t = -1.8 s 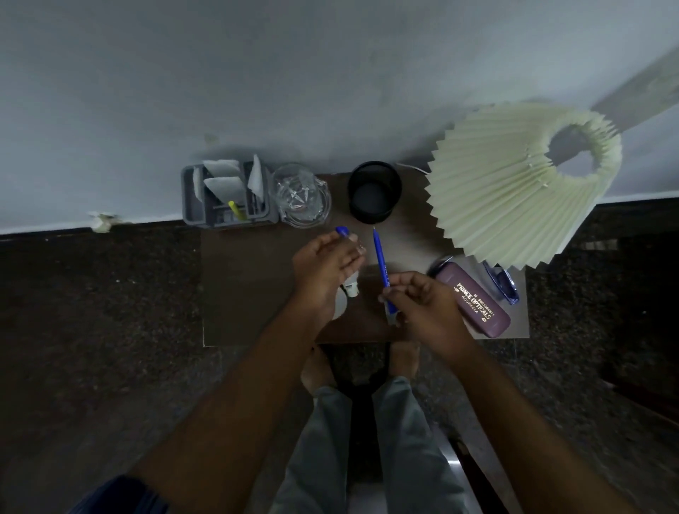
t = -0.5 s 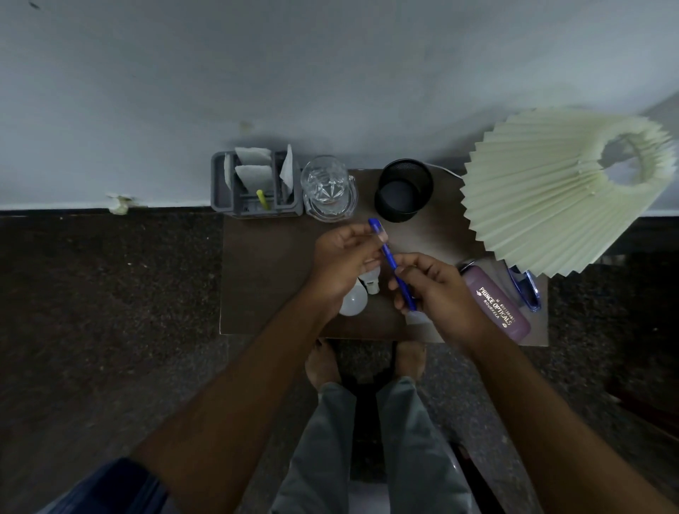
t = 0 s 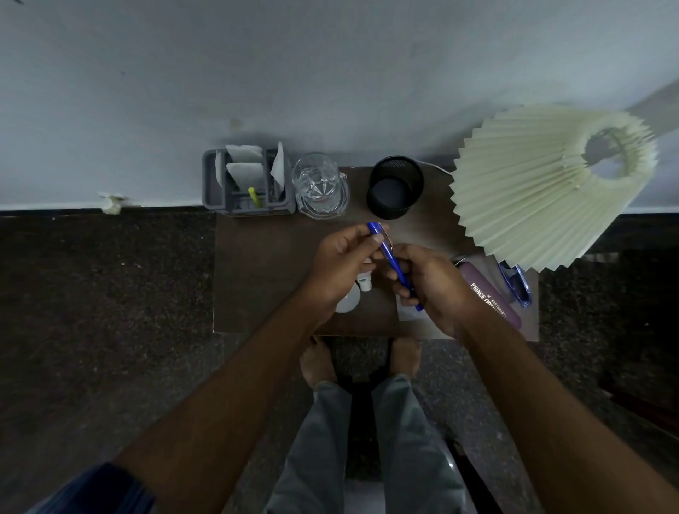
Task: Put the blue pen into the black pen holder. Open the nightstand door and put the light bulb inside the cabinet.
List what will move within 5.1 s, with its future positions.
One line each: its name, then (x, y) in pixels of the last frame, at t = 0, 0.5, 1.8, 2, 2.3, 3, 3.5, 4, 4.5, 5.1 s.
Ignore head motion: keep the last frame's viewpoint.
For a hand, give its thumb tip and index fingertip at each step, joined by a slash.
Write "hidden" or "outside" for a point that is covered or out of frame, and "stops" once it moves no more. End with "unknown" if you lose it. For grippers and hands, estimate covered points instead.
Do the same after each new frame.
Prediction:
blue pen: (398, 270) (408, 291) (391, 175) (387, 184) (387, 179) stops
blue pen cap: (377, 232) (399, 253) (394, 146) (388, 156) (390, 151) stops
dark wooden nightstand door: hidden hidden hidden hidden hidden hidden hidden hidden (447, 345) (451, 359)
left hand: (377, 238)/(385, 228) (393, 258)/(409, 260) (378, 157)/(388, 144) (376, 171)/(381, 150) (374, 176)/(374, 155) (377, 275)/(387, 268) (380, 343)/(389, 345) (343, 356)/(349, 356) (348, 330)/(352, 335) (344, 336)/(349, 350)
right hand: (399, 249)/(376, 262) (388, 231)/(392, 262) (399, 161)/(398, 158) (397, 168)/(393, 166) (400, 166)/(395, 166) (390, 266)/(389, 264) (391, 340)/(390, 343) (404, 360)/(402, 364) (386, 339)/(382, 345) (394, 346)/(386, 351)

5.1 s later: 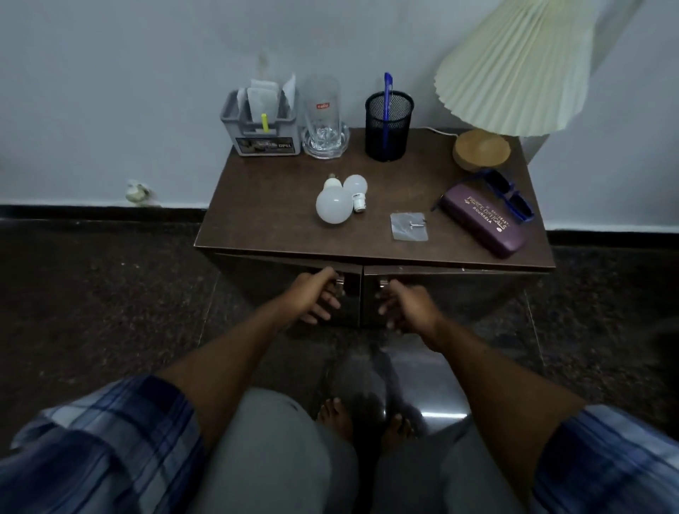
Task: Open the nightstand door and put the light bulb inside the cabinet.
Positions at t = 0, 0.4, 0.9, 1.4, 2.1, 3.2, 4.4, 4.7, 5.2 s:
large white light bulb: (334, 201) (334, 201) (334, 201) (334, 201) (334, 201) (334, 202) (322, 210) (318, 221) (314, 266)
dark wooden nightstand door: (284, 284) (277, 315) (251, 331) (210, 352) (202, 352) (184, 335) stops
dark wooden nightstand door: (456, 294) (462, 327) (468, 360) (521, 395) (555, 410) (537, 369) stops
left hand: (334, 272)/(338, 297) (330, 312)/(318, 343) (284, 368)/(283, 392) (169, 408)/(169, 416) (186, 323)/(160, 322) (299, 186)/(304, 178) (280, 202)/(282, 199) (265, 220)/(265, 222) (261, 273)/(262, 273)
right hand: (390, 281)/(381, 301) (383, 304)/(381, 335) (410, 362)/(414, 386) (509, 445)/(508, 450) (532, 343)/(566, 326) (312, 224)/(346, 193) (320, 239)/(337, 199) (320, 245)/(339, 210) (322, 284)/(337, 262)

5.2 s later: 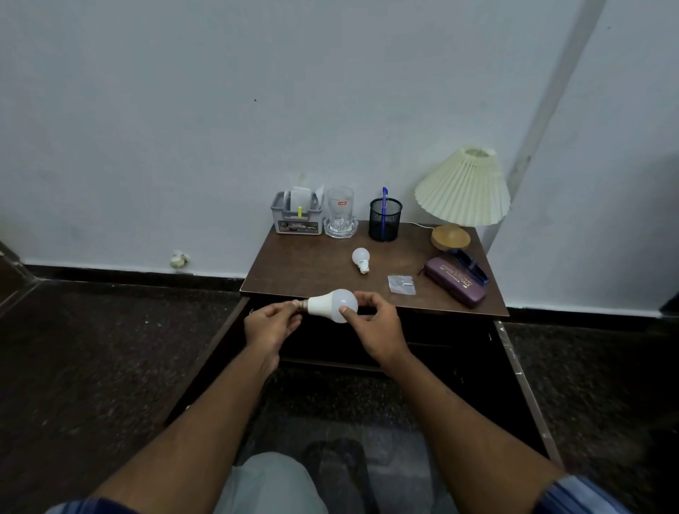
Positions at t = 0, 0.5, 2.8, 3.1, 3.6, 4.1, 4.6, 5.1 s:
large white light bulb: (332, 306) (325, 329) hidden hidden hidden hidden hidden hidden
small white light bulb: (361, 260) (361, 260) (361, 260) (361, 260) (361, 260) (361, 260) (361, 258) (342, 273)
left hand: (297, 303)/(297, 304) (289, 332)/(291, 329) (292, 316)/(287, 320) (296, 329)/(291, 327) (309, 320)/(313, 317) (344, 267)/(342, 257) (357, 260)/(353, 251) (337, 274)/(332, 269)
right hand: (344, 307)/(353, 296) (338, 333)/(345, 321) (298, 315)/(301, 317) (304, 325)/(307, 322) (316, 318)/(316, 317) (360, 271)/(375, 264) (364, 263)/(370, 269) (355, 277)/(357, 273)

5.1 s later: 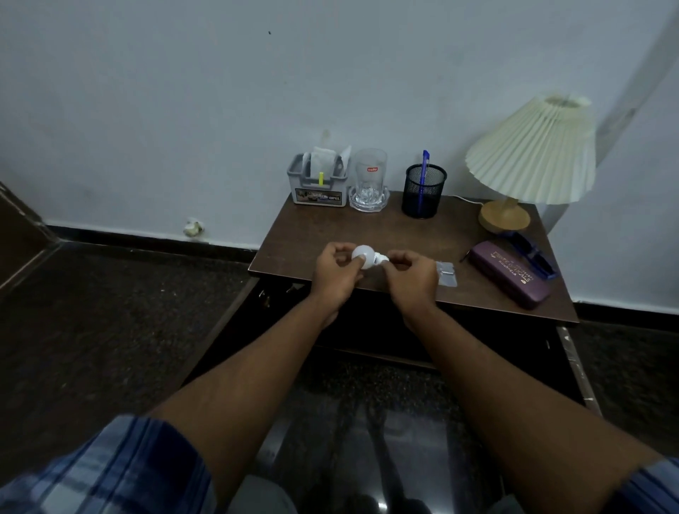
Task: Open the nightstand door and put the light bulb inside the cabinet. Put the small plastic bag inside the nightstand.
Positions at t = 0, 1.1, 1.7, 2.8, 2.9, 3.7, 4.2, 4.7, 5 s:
small white light bulb: (367, 256) (339, 312) hidden hidden hidden hidden hidden hidden hidden
small clear plastic bag: (446, 273) (446, 273) (446, 273) (446, 273) (446, 273) (446, 273) (439, 269) (435, 273) (427, 293)
left hand: (362, 258)/(356, 251) (334, 316)/(329, 311) (332, 294)/(323, 290) (338, 311)/(333, 310) (340, 314)/(336, 310) (397, 296)/(406, 294) (433, 277)/(431, 275) (425, 276)/(432, 274) (410, 290)/(414, 297)
right hand: (384, 263)/(386, 257) (350, 314)/(350, 312) (340, 286)/(344, 285) (356, 309)/(357, 312) (357, 315)/(356, 314) (423, 298)/(421, 296) (456, 273)/(457, 264) (450, 275)/(455, 270) (441, 291)/(442, 290)

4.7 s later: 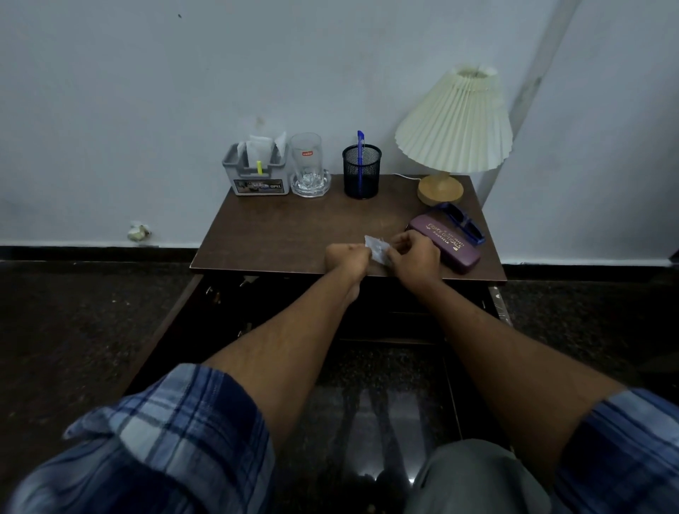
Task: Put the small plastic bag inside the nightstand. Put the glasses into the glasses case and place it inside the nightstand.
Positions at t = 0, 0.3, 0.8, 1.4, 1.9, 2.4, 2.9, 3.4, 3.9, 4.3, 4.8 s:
small clear plastic bag: (378, 250) (370, 270) (353, 317) (349, 301) hidden hidden hidden hidden hidden hidden hidden
blue-framed glasses: (462, 223) (462, 223) (462, 223) (462, 223) (462, 223) (462, 223) (462, 223) (462, 223) (462, 223) (463, 220) (459, 202)
left hand: (366, 254)/(372, 251) (352, 269)/(355, 275) (335, 322)/(339, 316) (334, 299)/(332, 298) (330, 294)/(325, 295) (335, 299)/(337, 298) (346, 302)/(351, 298) (413, 285)/(415, 277) (425, 238)/(433, 232) (431, 233)/(435, 227) (383, 235)/(386, 226)
right hand: (389, 250)/(394, 245) (381, 266)/(382, 265) (365, 314)/(365, 318) (365, 300)/(366, 297) (358, 290)/(358, 291) (348, 298)/(349, 299) (356, 299)/(356, 303) (423, 287)/(423, 289) (475, 237)/(477, 237) (468, 237)/(485, 230) (468, 219)/(476, 214)

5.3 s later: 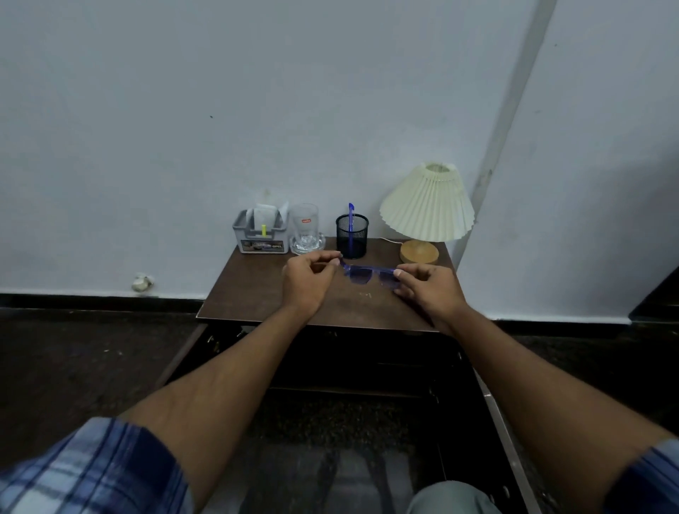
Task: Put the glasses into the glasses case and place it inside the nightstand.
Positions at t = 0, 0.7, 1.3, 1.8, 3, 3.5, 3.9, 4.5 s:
blue-framed glasses: (373, 276) (352, 281) (339, 287) (301, 299) (296, 301) stops
purple glasses case: (422, 298) (422, 298) (422, 298) (422, 298) (422, 298) (418, 293) (407, 295) (345, 316)
left hand: (335, 262)/(338, 254) (345, 287)/(344, 281) (316, 287)/(314, 282) (277, 298)/(275, 294) (385, 304)/(383, 297) (402, 299)/(393, 281) (399, 307)/(385, 280) (345, 335)/(334, 306)
right hand: (397, 274)/(396, 272) (363, 254)/(356, 267) (365, 289)/(361, 290) (323, 297)/(325, 296) (410, 296)/(413, 295) (411, 307)/(422, 293) (407, 311)/(413, 285) (354, 331)/(353, 308)

